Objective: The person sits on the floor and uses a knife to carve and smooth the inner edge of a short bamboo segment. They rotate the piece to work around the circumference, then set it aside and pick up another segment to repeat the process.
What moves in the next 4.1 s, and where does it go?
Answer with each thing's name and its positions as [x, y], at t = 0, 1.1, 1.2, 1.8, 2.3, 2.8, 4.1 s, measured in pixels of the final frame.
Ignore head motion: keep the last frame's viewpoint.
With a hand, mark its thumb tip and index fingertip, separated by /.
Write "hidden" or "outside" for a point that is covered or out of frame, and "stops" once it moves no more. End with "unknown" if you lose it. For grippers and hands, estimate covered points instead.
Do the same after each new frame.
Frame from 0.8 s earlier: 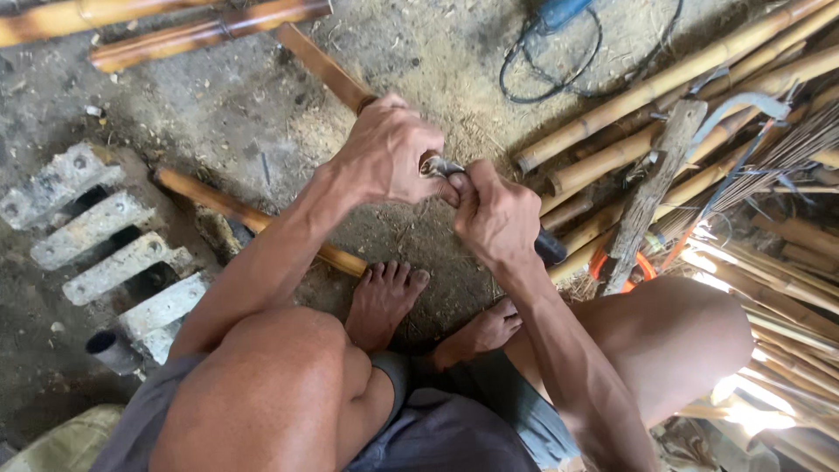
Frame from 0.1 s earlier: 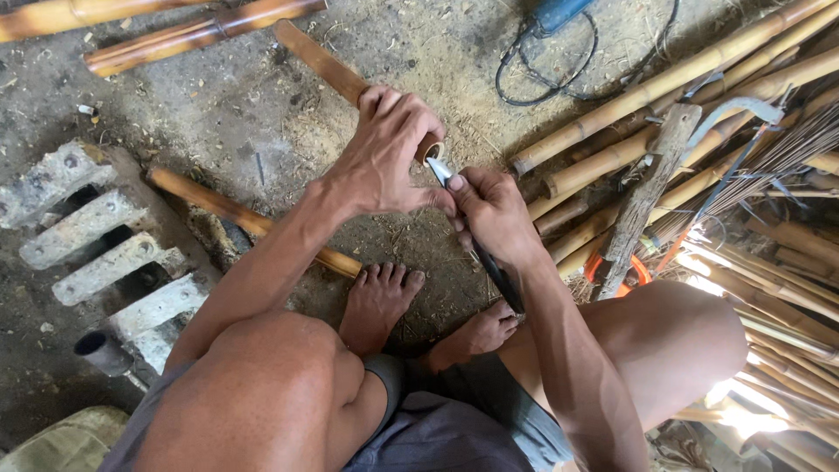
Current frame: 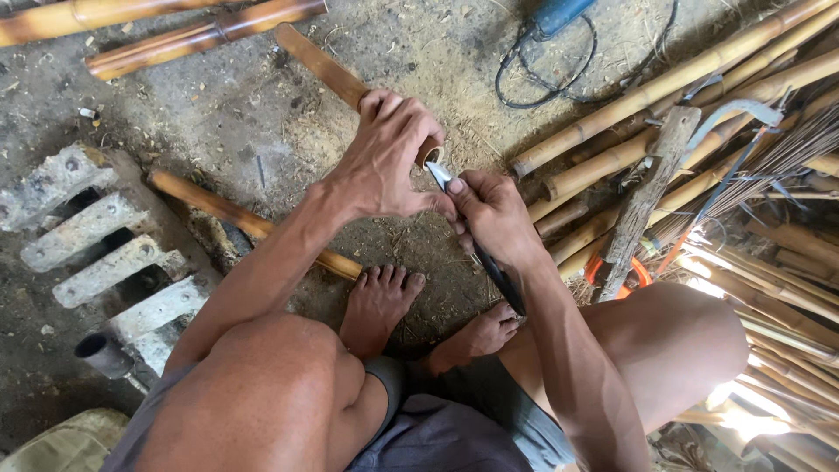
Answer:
black-handled carving knife: [476, 240] [479, 238] [480, 241] [497, 212] [499, 204] [491, 232] [505, 233]
left hand: [454, 209]/[432, 143] [457, 205]/[435, 142] [457, 206]/[437, 142] [459, 186]/[430, 160] [454, 177]/[438, 136] [466, 194]/[446, 142] [475, 203]/[455, 129]
right hand: [449, 181]/[454, 211] [451, 178]/[456, 209] [450, 179]/[455, 210] [463, 176]/[463, 196] [471, 164]/[474, 193] [460, 180]/[461, 204] [478, 174]/[482, 202]

